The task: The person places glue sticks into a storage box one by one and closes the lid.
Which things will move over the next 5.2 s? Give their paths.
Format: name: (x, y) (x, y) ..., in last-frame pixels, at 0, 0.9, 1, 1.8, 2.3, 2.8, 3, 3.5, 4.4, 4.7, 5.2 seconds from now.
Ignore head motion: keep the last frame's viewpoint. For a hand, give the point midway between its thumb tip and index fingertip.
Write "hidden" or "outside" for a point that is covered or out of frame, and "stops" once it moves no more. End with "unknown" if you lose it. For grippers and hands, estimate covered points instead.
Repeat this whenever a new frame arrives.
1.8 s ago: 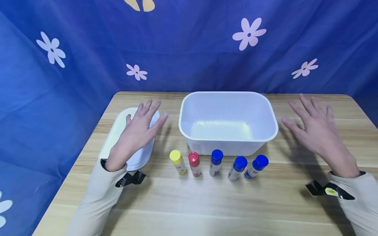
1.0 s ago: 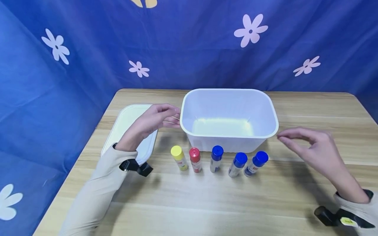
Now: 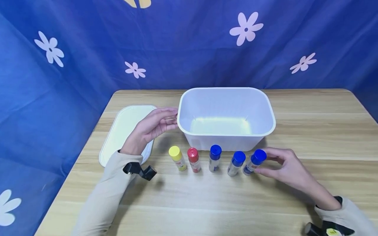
blue-capped glue stick: (255, 163) (258, 160) (261, 157) (276, 144) (282, 134) (278, 118) (274, 115) (270, 109) (258, 100) (254, 99) (248, 99)
right hand: (246, 166) (252, 159) (254, 157) (269, 144) (275, 133) (272, 113) (268, 112) (263, 105) (249, 95) (248, 93) (241, 94)

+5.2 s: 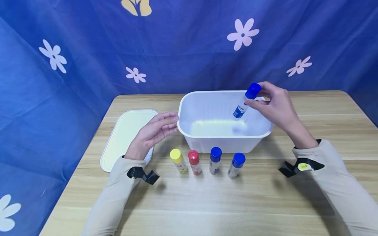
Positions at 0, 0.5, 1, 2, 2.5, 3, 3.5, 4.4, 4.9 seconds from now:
blue-capped glue stick: (246, 102) (241, 107) (241, 112) stops
right hand: (239, 96) (235, 99) (233, 104) (234, 103) (235, 102) (247, 103) (254, 118) (246, 145) (232, 158)

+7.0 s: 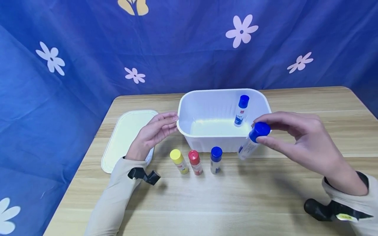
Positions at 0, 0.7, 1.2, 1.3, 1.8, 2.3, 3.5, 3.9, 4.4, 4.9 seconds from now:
blue-capped glue stick: (253, 142) (260, 121) (260, 112) (260, 111) (252, 116) (249, 121) (249, 123) (248, 125) (247, 128) (246, 128)
right hand: (251, 134) (260, 110) (260, 98) (260, 97) (249, 108) (242, 112) (240, 116) (238, 119) (236, 122) (237, 122)

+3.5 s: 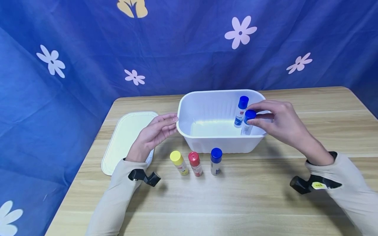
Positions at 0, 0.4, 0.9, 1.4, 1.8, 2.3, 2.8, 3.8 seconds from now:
right hand: (240, 117) (237, 119) (236, 122) (236, 123) (236, 123) (235, 121) (244, 114) (251, 112)

